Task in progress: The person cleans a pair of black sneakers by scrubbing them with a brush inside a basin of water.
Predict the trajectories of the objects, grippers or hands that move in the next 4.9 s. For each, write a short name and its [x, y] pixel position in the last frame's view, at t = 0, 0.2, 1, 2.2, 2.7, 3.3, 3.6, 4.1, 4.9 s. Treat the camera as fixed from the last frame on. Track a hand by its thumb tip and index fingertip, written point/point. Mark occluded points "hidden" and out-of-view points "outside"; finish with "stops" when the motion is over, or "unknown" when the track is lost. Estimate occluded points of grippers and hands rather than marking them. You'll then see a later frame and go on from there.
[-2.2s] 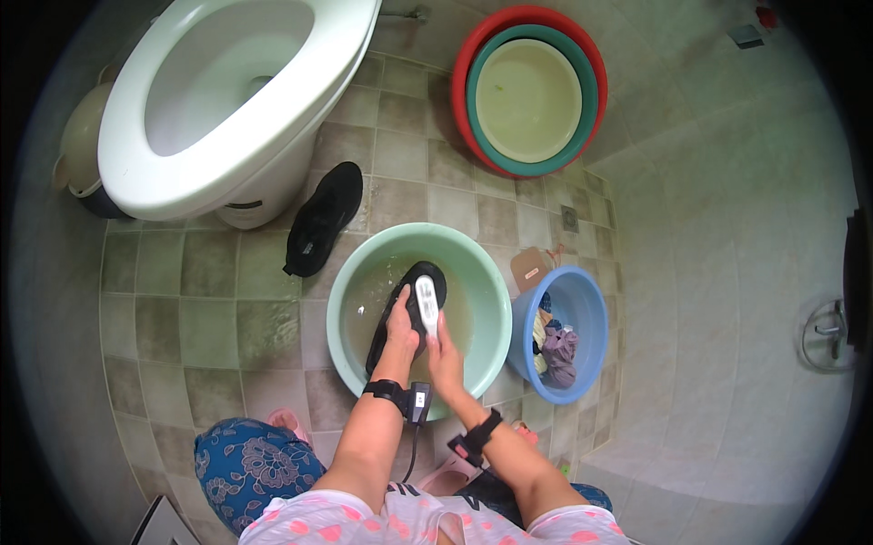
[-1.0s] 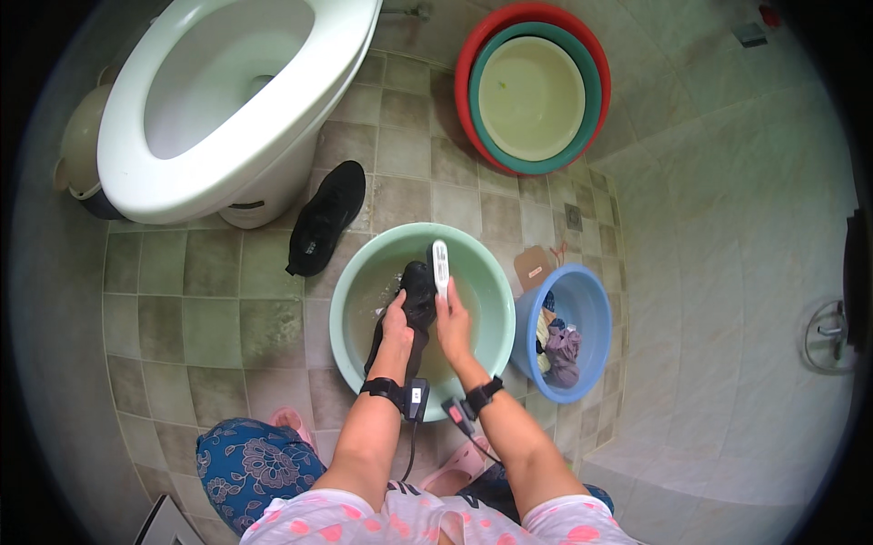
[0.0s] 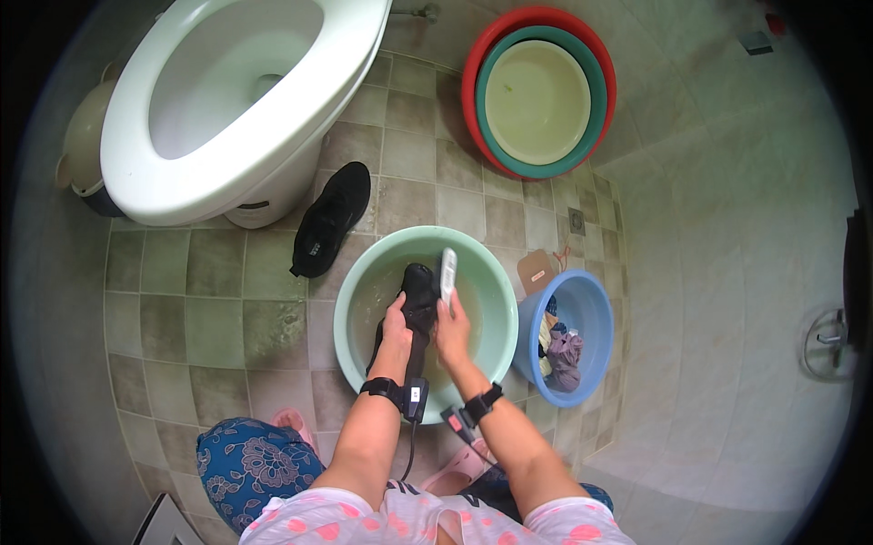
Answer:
black sneaker: [415, 313] [417, 314] [433, 317] [405, 317] [408, 319] [400, 323] [406, 325] [418, 330] [408, 323]
white scrub brush: [447, 281] [458, 332] [454, 274] [464, 331] [453, 302] [427, 299] [433, 294] [457, 287] [459, 291]
left hand: [409, 289]/[421, 290] [405, 288]/[411, 287] [425, 296]/[431, 294] [415, 292]/[423, 296] [434, 309]/[435, 311] [441, 320]/[442, 327] [435, 321]/[435, 325] [447, 323]/[440, 323] [444, 319]/[436, 320]
right hand: [447, 307]/[460, 291] [444, 345]/[463, 338] [459, 305]/[462, 282] [457, 345]/[476, 334] [458, 332]/[467, 308] [452, 328]/[451, 310] [441, 320]/[439, 299] [462, 314]/[462, 295] [466, 318]/[469, 299]

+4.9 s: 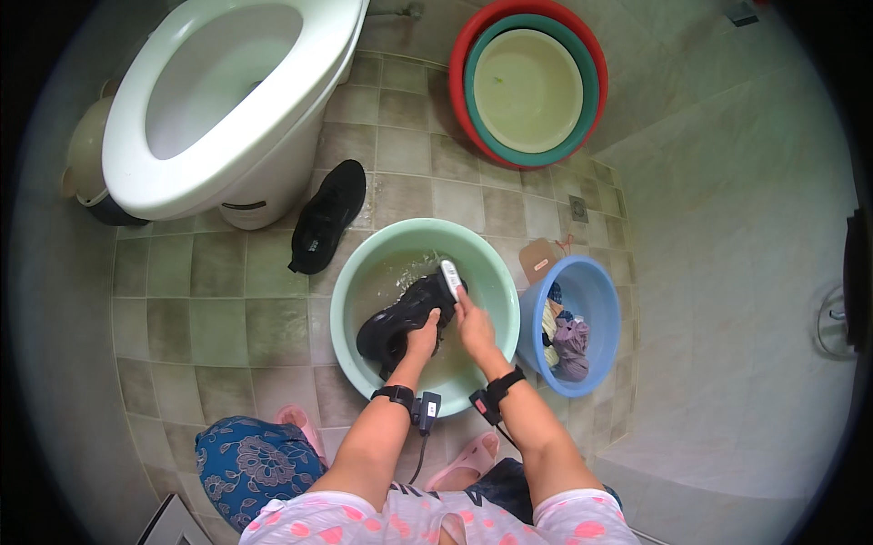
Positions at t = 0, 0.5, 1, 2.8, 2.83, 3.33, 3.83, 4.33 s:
black sneaker: [405, 319] [412, 335] [424, 329] [428, 331] [425, 334] [429, 334] [421, 330] [428, 333]
white scrub brush: [453, 283] [462, 297] [444, 318] [436, 328] [433, 319] [440, 332] [436, 337] [447, 333]
left hand: [441, 312]/[433, 314] [420, 325]/[421, 328] [426, 327]/[425, 326] [401, 286]/[416, 293] [400, 286]/[416, 293] [390, 288]/[413, 298] [383, 287]/[401, 296] [402, 291]/[413, 300]
right hand: [461, 309]/[463, 291] [464, 315]/[464, 299] [457, 344]/[453, 324] [456, 360]/[444, 331] [454, 356]/[441, 326] [465, 364]/[451, 339] [462, 367]/[447, 345] [465, 359]/[457, 335]

